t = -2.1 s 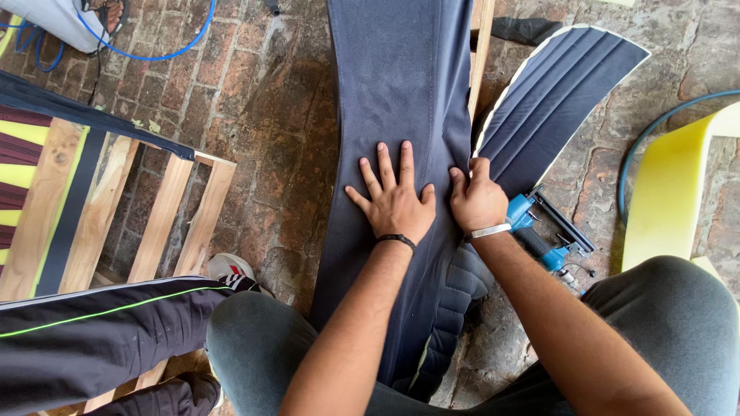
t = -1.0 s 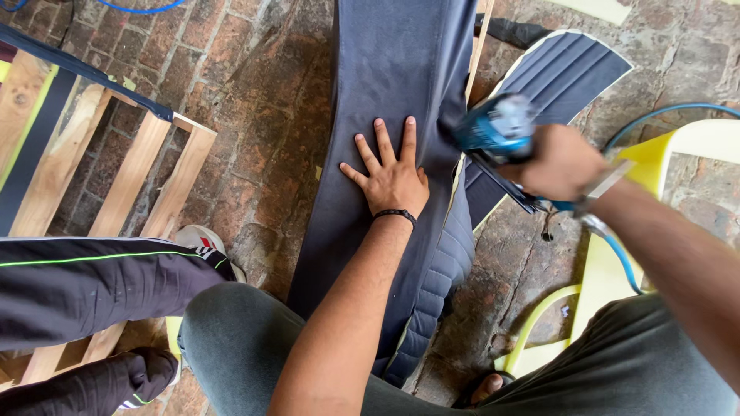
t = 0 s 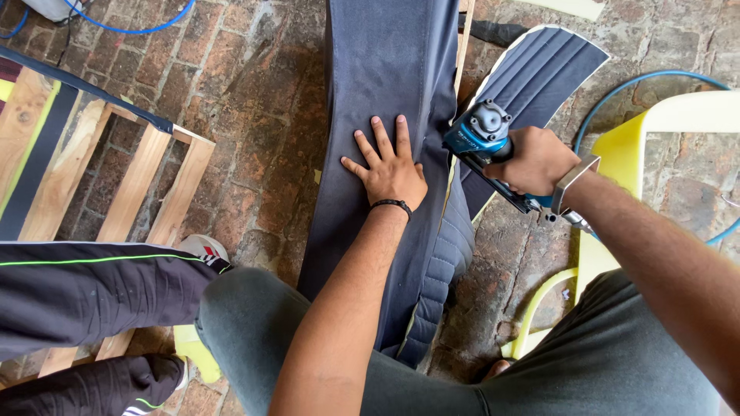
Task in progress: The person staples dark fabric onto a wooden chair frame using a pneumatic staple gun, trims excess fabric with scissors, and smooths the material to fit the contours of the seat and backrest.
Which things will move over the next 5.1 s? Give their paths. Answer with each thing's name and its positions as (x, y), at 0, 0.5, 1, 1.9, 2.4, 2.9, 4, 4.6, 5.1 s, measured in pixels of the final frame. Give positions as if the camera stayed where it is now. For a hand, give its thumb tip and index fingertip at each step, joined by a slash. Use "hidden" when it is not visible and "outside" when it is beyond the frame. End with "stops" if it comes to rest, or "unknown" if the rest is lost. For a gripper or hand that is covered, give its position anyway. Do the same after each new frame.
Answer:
blue pneumatic staple gun: (490, 143) (498, 211) (515, 229) (515, 229) (493, 201) (446, 188) (511, 175) (510, 206) (510, 206)
dark fabric cover on chair frame: (387, 144) (387, 144) (394, 178) (387, 169) (387, 169) (387, 169) (387, 169) (412, 158) (394, 175)
left hand: (416, 172)/(398, 123) (414, 185)/(408, 142) (383, 180)/(368, 145) (408, 215)/(396, 171) (406, 220)/(403, 176) (406, 219)/(403, 175) (407, 222)/(395, 173) (363, 174)/(334, 186) (347, 211)/(314, 196)
right hand: (489, 176)/(500, 170) (490, 227)/(499, 196) (426, 199)/(445, 205) (462, 211)/(465, 221) (496, 217)/(513, 196) (462, 202)/(468, 192) (513, 200)/(510, 169) (434, 211)/(467, 188) (428, 201)/(454, 185)

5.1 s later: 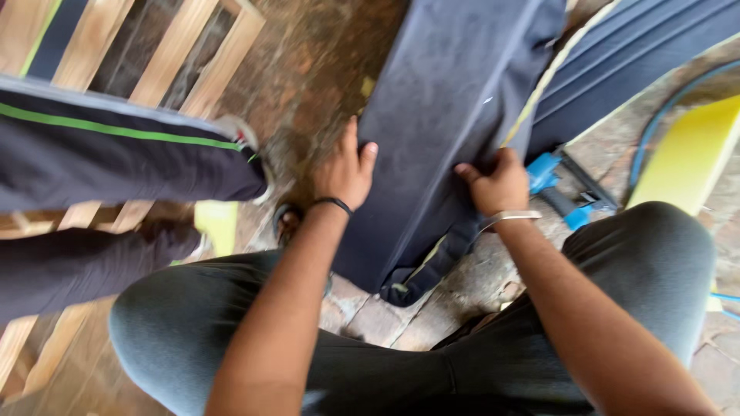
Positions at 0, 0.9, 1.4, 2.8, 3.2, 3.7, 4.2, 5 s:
dark fabric cover on chair frame: (445, 121) (424, 139) (412, 159) (410, 172) (412, 177) (414, 182) (422, 170) (433, 154)
left hand: (380, 141)/(354, 113) (408, 193)/(390, 156) (412, 203)/(397, 165) (425, 274)/(417, 256) (409, 271)/(405, 270) (404, 267)/(401, 266) (399, 265)/(397, 259) (434, 205)/(433, 163)
right hand: (463, 169)/(497, 165) (460, 185)/(473, 192) (420, 286)/(420, 275) (447, 274)/(455, 274) (439, 255)/(432, 226) (427, 256)/(423, 237) (436, 256)/(425, 239) (457, 239)/(442, 231)

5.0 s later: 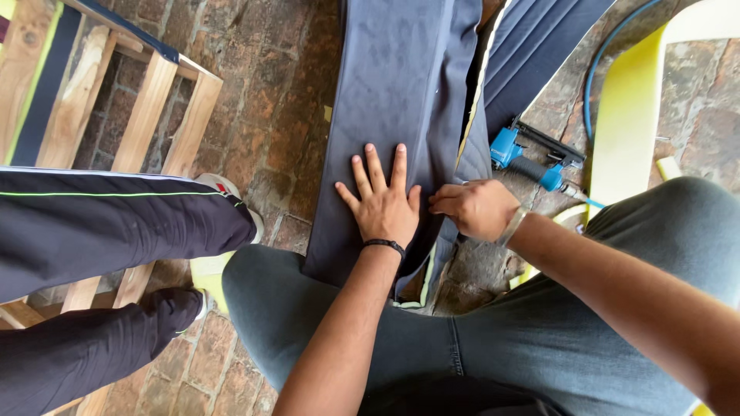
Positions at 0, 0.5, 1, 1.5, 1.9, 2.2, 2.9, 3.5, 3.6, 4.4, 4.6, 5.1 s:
blue pneumatic staple gun: (530, 156) (530, 156) (522, 158) (519, 142) (435, 145) (436, 160) (439, 173) (441, 197) (442, 193) (441, 201) (454, 198) (491, 140)
dark fabric cover on chair frame: (399, 127) (390, 112) stops
left hand: (419, 181)/(403, 138) (415, 189)/(408, 143) (411, 192)/(407, 147) (408, 188)/(403, 140) (410, 185)/(400, 137) (412, 188)/(387, 138) (412, 215)/(393, 154) (414, 228)/(402, 157) (415, 227)/(402, 157) (403, 223)/(405, 161) (393, 221)/(399, 163) (417, 217)/(426, 180)
right hand: (456, 206)/(438, 205) (514, 189)/(541, 153) (528, 201)/(533, 159) (538, 179)/(544, 140) (463, 173)/(477, 175) (466, 187)/(478, 179) (468, 211)/(483, 200) (470, 232)/(474, 216) (473, 229)/(472, 213) (472, 235)/(475, 226) (488, 231)/(485, 217) (502, 180)/(521, 169)

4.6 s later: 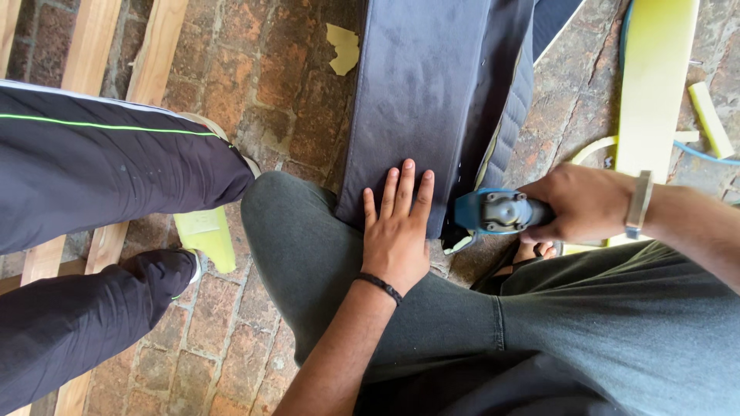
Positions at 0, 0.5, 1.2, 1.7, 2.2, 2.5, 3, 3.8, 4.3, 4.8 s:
blue pneumatic staple gun: (499, 213) (537, 143) (504, 126) (506, 82) outside outside (432, 18) outside stops
dark fabric cover on chair frame: (425, 104) (425, 104) (425, 104) (425, 104) (425, 104) (425, 104) (425, 104) outside outside outside
left hand: (420, 232)/(427, 170) (452, 232)/(461, 190) (459, 41)/outside (459, 3)/outside (433, 38)/outside (412, 55)/outside (325, 66)/(328, 39) outside outside outside
right hand: (526, 239)/(519, 221) (538, 181)/(558, 166) (523, 152)/(508, 95) (519, 119)/(510, 62) (546, 48)/outside (542, 34)/outside (453, 75)/(400, 36) outside outside outside

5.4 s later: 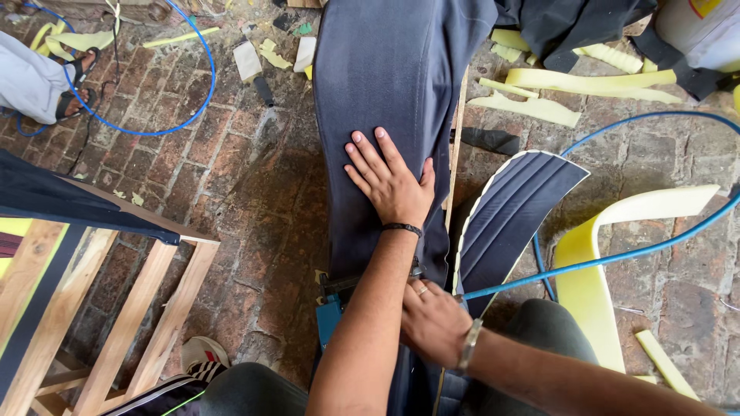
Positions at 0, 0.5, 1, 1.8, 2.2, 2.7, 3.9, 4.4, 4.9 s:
blue pneumatic staple gun: (341, 310) (441, 326) (442, 201) (454, 197) (468, 230) (444, 215) (477, 233) (499, 231) (479, 218)
dark fabric cover on chair frame: (387, 173) (387, 173) (387, 173) (387, 173) (387, 173) (387, 173) (387, 173) (386, 202) (388, 201)
left hand: (427, 157)/(375, 128) (429, 161)/(376, 134) (420, 162)/(372, 139) (425, 187)/(387, 156) (425, 187)/(387, 157) (425, 202)/(389, 168) (418, 222)/(390, 190) (456, 231)/(442, 220) (450, 233)/(446, 232)
right hand: (402, 329)/(398, 302) (469, 353)/(444, 308) (449, 229)/(456, 195) (466, 229)/(470, 201) (477, 264)/(475, 230) (455, 250)/(455, 216) (482, 268)/(491, 259) (499, 263)/(511, 261) (484, 251)/(494, 249)

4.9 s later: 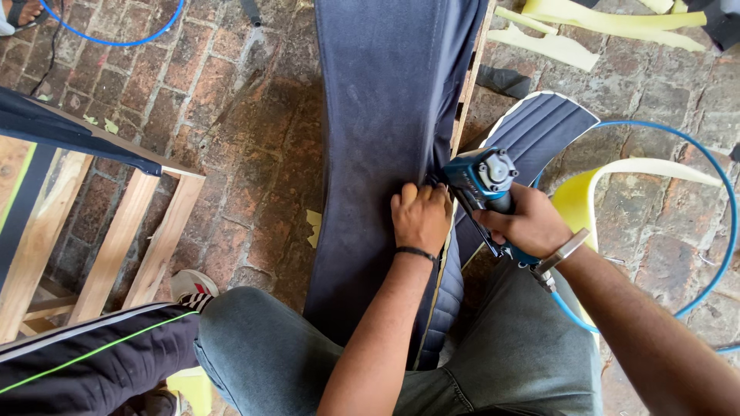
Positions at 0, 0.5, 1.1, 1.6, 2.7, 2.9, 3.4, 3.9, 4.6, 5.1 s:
blue pneumatic staple gun: (483, 187) (463, 184) (476, 168) (504, 165) (437, 90) (433, 97) (439, 106) (465, 120) (466, 113) (449, 113)
dark fabric cover on chair frame: (382, 156) (382, 149) (378, 92) stops
left hand: (446, 194)/(441, 191) (442, 201)/(444, 199) (394, 154)/(394, 128) (433, 27)/outside (415, 46)/(387, 2) (419, 49)/(387, 5) (426, 57)/(393, 7) (429, 60)/(398, 14) (434, 72)/(403, 20) (438, 79)/(406, 27)
right hand: (481, 217)/(492, 215) (467, 210)/(482, 200) (476, 205)/(485, 171) (483, 195)/(498, 182) (435, 137)/(449, 77) (434, 144)/(449, 82) (442, 152)/(456, 93) (450, 156)/(466, 123) (450, 146)/(465, 126) (439, 150)/(454, 126)

